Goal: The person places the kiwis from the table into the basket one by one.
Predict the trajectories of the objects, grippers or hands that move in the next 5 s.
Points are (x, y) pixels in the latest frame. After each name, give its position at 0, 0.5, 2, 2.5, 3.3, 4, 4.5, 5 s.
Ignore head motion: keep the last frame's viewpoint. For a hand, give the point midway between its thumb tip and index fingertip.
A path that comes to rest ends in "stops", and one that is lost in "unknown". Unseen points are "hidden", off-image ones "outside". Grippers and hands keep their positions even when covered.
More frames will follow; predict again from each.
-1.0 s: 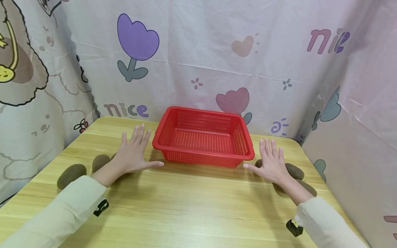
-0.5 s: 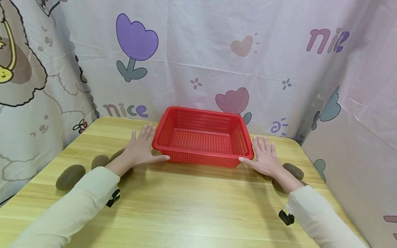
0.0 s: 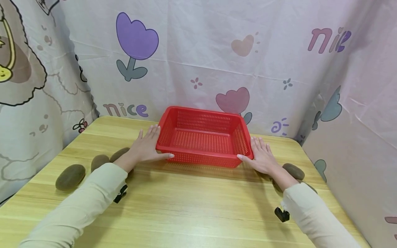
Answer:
red plastic basket: (203, 138) (204, 139) (203, 148) (203, 152) (202, 156) (202, 161) stops
right hand: (243, 146) (243, 148) (246, 162) (247, 166) (248, 173) unknown

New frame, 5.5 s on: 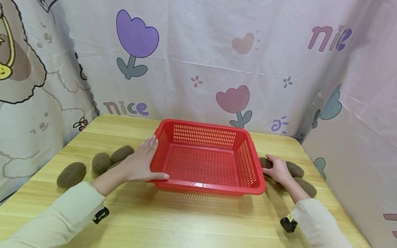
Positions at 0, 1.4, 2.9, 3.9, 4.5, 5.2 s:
brown kiwi: (266, 165) (268, 154) (238, 143) (223, 168) (224, 173) (224, 173)
right hand: (262, 164) (267, 154) (235, 144) (219, 169) (226, 155) (248, 154)

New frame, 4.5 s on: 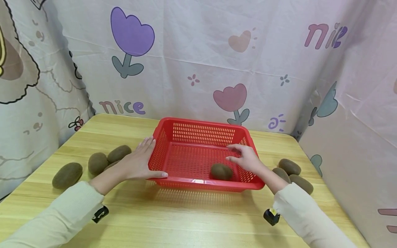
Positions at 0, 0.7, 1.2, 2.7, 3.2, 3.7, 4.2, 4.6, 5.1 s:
brown kiwi: (281, 176) (281, 176) (281, 176) (274, 173) (275, 170) (275, 160) (273, 148) (262, 143) (238, 142)
right hand: (223, 154) (245, 153) (269, 155) (272, 173) (274, 169) (274, 159) (272, 146) (259, 142) (234, 141)

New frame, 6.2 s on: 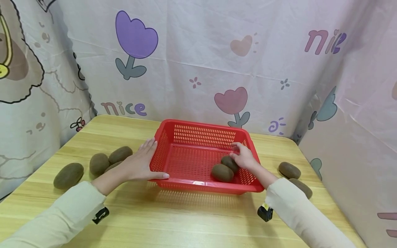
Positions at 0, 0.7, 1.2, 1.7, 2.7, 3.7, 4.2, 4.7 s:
brown kiwi: (301, 188) (301, 188) (301, 188) (301, 188) (300, 191) (296, 175) (289, 164) (273, 153)
right hand: (228, 150) (260, 148) (282, 161) (298, 173) (298, 190) (293, 176) (287, 164) (270, 152)

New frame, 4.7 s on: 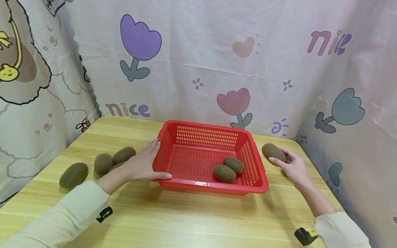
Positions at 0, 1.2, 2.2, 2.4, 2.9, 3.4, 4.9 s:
brown kiwi: (274, 154) (217, 157) (203, 176) stops
right hand: (272, 153) (211, 158) (198, 173) (204, 164) (236, 151) (263, 151) (293, 171)

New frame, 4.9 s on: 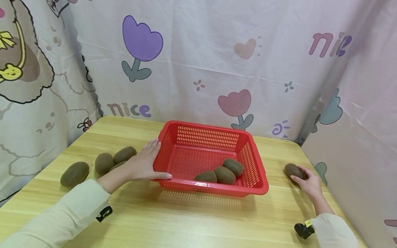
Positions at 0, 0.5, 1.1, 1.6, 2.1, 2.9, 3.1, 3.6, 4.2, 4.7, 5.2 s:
brown kiwi: (295, 172) (293, 173) (282, 155) (260, 145) (234, 145) (211, 153) (208, 160) (207, 165) (208, 162) stops
right hand: (294, 173) (294, 173) (284, 155) (261, 145) (233, 145) (208, 154) (205, 160) (204, 163) (219, 149) (241, 157) unknown

